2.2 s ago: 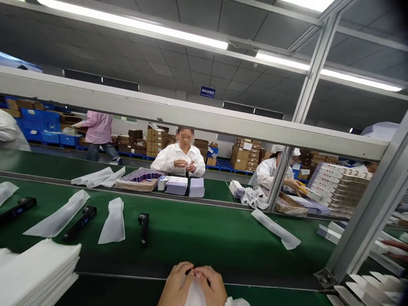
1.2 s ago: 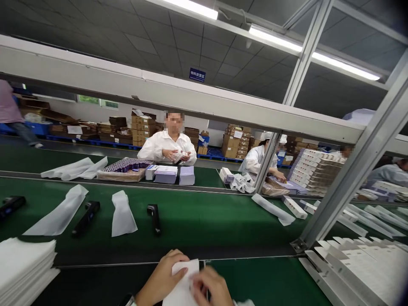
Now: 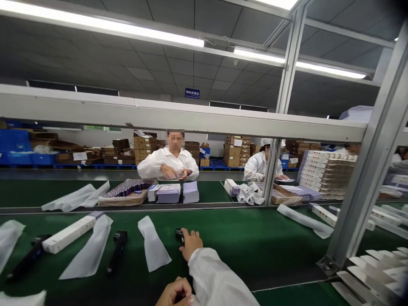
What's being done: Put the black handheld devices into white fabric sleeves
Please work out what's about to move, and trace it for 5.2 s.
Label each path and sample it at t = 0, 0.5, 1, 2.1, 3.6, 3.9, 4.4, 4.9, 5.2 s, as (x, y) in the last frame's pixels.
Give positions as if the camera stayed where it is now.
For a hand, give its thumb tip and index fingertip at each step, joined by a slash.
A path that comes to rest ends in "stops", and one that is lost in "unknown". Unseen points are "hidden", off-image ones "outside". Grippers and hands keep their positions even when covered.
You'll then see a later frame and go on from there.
black handheld device: (180, 236) (200, 248) hidden hidden hidden hidden hidden hidden hidden
black handheld device: (117, 252) (117, 252) (117, 252) (117, 252) (199, 237) (207, 236) hidden hidden hidden
white fabric sleeve: outside outside (223, 248) (291, 232) stops
white fabric sleeve: hidden hidden outside outside outside outside outside (235, 227) (281, 235)
left hand: (194, 292)/(187, 300) (195, 272)/(193, 282) (195, 283)/(193, 264) (200, 303)/(199, 296) (202, 294)/(194, 302) (202, 288)/(197, 301) (201, 265)/(202, 274) outside/(191, 305) (198, 299)/(194, 293)
right hand: (181, 246)/(184, 229) (205, 230)/(204, 223) (232, 212)/(229, 214) outside/(202, 302) (199, 242)/(204, 231) (206, 232)/(210, 217) (210, 290)/(204, 290) (233, 215)/(234, 214) (200, 290)/(201, 286)

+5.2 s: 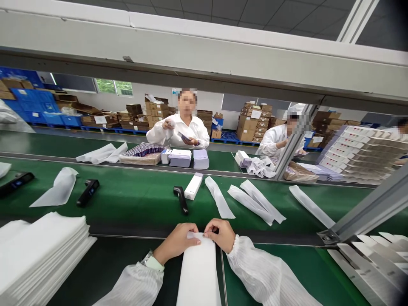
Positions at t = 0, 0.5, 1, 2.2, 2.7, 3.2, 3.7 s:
black handheld device: (181, 199) (181, 199) (204, 194) hidden hidden hidden hidden
black handheld device: (88, 192) (88, 192) (88, 192) (88, 192) (88, 192) (88, 192) (170, 190)
white fabric sleeve: (199, 270) (195, 273) (198, 261) (220, 199) (235, 208) stops
left hand: (201, 242)/(198, 237) (203, 237)/(192, 244) (201, 235)/(196, 239) (199, 242)/(195, 244) (205, 245)/(202, 243) stops
right hand: (203, 236)/(204, 233) (205, 226)/(206, 230) (202, 198)/(208, 186) (220, 191)/(221, 186) (205, 244)/(206, 244) (173, 209)/(173, 205) (181, 190)/(188, 178)

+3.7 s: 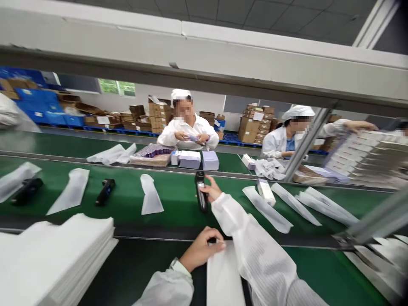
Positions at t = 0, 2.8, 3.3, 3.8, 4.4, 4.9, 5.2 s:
black handheld device: (105, 191) (105, 191) (105, 191) (105, 191) (237, 206) (256, 215) (271, 218)
white fabric sleeve: (223, 274) (373, 212) stops
white fabric sleeve: hidden hidden hidden hidden (241, 263) (325, 262) (350, 264)

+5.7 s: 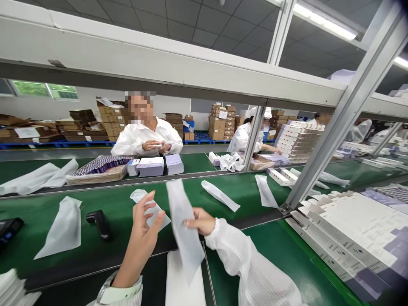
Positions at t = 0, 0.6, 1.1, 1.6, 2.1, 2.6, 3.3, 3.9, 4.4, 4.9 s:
black handheld device: (100, 224) (100, 224) (100, 224) (100, 224) (149, 211) (179, 215) hidden hidden hidden hidden
white fabric sleeve: (185, 225) (198, 206) (267, 192) stops
white fabric sleeve: hidden (185, 261) (184, 274) (181, 280) (171, 277) (178, 288) (211, 262) (224, 223) (230, 204) (230, 204)
white fabric sleeve: hidden hidden hidden hidden hidden hidden hidden (179, 270) (173, 277) (147, 285)
left hand: (163, 213)/(157, 198) (178, 249)/(175, 253) (182, 247)/(183, 238) (178, 242)/(173, 254) (177, 242)/(174, 249) (179, 239)/(178, 246) (184, 217)/(182, 221) (178, 247)/(175, 251) (182, 244)/(181, 231) (176, 240)/(169, 255)
right hand: (185, 225)/(180, 219) (198, 204)/(199, 196) (189, 243)/(188, 242) (186, 235)/(187, 239) (158, 218)/(160, 205) (186, 209)/(191, 189) (201, 235)/(185, 212) unknown

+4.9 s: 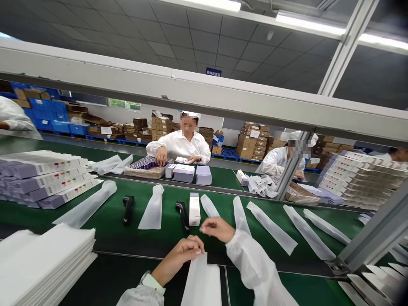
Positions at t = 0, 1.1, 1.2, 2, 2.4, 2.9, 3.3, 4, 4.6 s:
black handheld device: (128, 209) (128, 209) (128, 209) (128, 209) (128, 209) (192, 213) (212, 214) (229, 233) (227, 236)
white fabric sleeve: (198, 281) (216, 302) (209, 298) (211, 222) (221, 221) (239, 218) stops
left hand: (202, 250)/(194, 262) (200, 233)/(198, 241) (199, 230)/(198, 238) (201, 241)/(200, 233) (206, 270)/(202, 269) (209, 269)/(206, 272) (207, 268)/(203, 274) (207, 268)/(202, 271) (207, 270)/(201, 271)
right hand: (201, 233)/(201, 233) (211, 237)/(203, 239) (215, 253)/(204, 249) (216, 211)/(216, 207) (223, 212)/(227, 203) (189, 218)/(191, 210) (205, 216)/(208, 207) (223, 234)/(231, 210) (220, 228)/(228, 213)

